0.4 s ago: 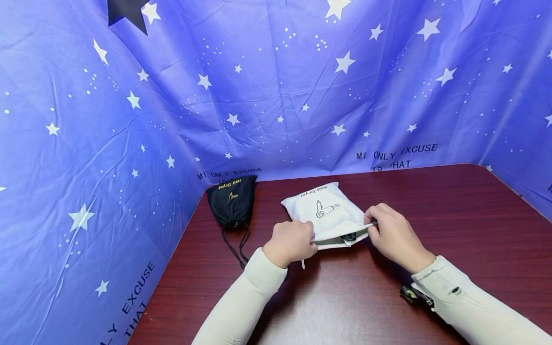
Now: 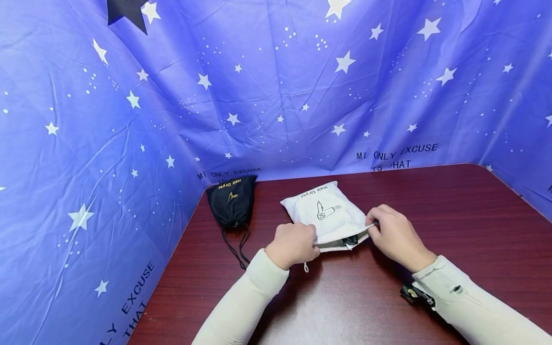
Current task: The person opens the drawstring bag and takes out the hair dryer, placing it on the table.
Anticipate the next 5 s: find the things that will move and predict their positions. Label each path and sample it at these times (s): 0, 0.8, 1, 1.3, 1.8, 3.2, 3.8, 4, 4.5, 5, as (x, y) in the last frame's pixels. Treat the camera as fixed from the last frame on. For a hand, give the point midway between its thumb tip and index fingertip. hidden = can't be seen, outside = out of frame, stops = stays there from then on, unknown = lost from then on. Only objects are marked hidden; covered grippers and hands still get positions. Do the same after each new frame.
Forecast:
dark teal hair dryer: (350, 241) (350, 241) (350, 241) (350, 241) (350, 241) (350, 241) (350, 230) stops
left hand: (319, 247) (320, 252) (319, 253) (318, 256) (322, 256) (307, 205) (308, 196) (308, 196) (304, 195) (301, 193)
right hand: (380, 227) (375, 232) (375, 231) (379, 231) (380, 236) (357, 239) (357, 238) (356, 238) stops

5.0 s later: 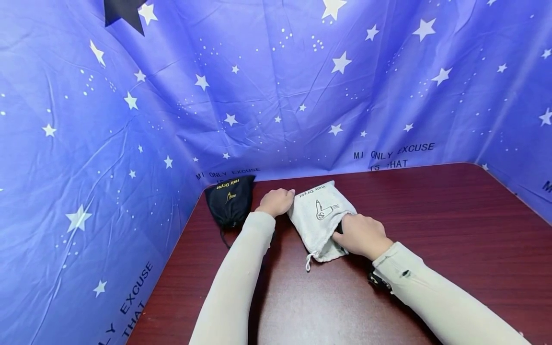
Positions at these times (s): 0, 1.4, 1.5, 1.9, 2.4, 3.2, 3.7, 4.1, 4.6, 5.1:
dark teal hair dryer: (340, 228) hidden hidden hidden hidden hidden hidden (354, 224) stops
left hand: (298, 193) (294, 202) stops
right hand: (349, 236) (354, 225) (354, 225) (356, 222) (360, 221) (362, 225) (363, 226) (364, 227) stops

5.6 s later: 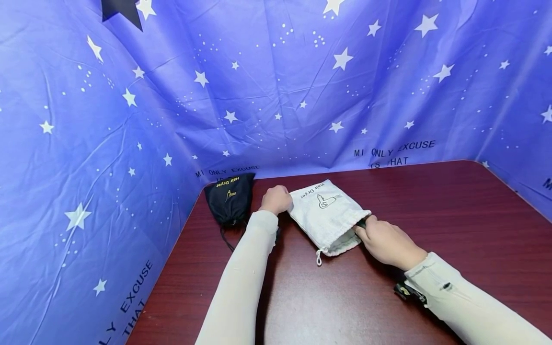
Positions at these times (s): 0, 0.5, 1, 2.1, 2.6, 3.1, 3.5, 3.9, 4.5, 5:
right hand: (369, 230) (370, 232) (374, 234) (377, 237) (380, 238) stops

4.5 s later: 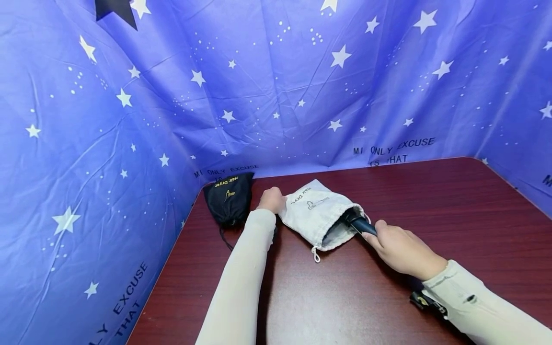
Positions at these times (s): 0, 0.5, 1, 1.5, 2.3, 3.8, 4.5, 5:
right hand: (380, 238) (382, 239) (383, 240) (386, 241) (388, 243) (394, 247) (397, 248) (398, 248)

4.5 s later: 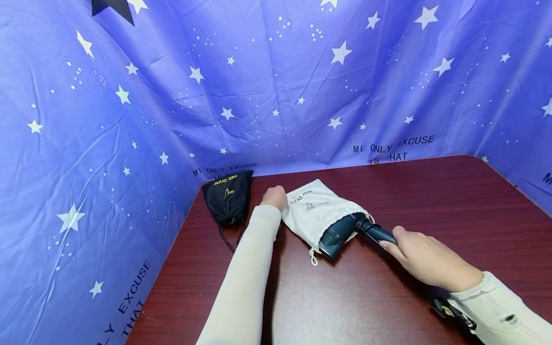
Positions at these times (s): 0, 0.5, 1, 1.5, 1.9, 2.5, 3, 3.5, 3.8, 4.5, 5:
dark teal hair dryer: (355, 224) (356, 225) (357, 225) (357, 226) (359, 226) (359, 226) (360, 226) (359, 227) (358, 227) (362, 224) (368, 220)
right hand: (397, 247) (399, 246) (400, 246) (402, 246) (405, 246) (407, 246) (409, 246) (406, 247) (406, 247) (412, 244) (420, 241)

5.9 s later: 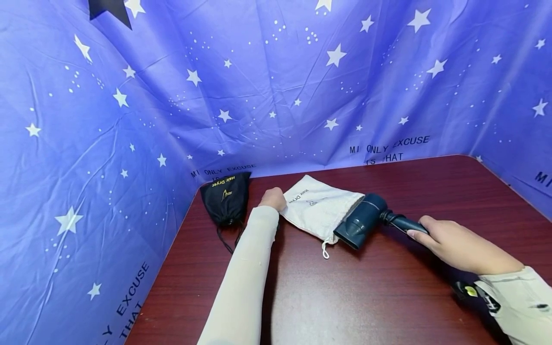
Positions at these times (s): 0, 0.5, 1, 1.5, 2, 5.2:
dark teal hair dryer: (374, 213) (385, 205) (397, 196) (407, 193) (419, 188) hidden
right hand: (425, 235) (433, 229) (440, 223) (448, 219) (458, 215) unknown

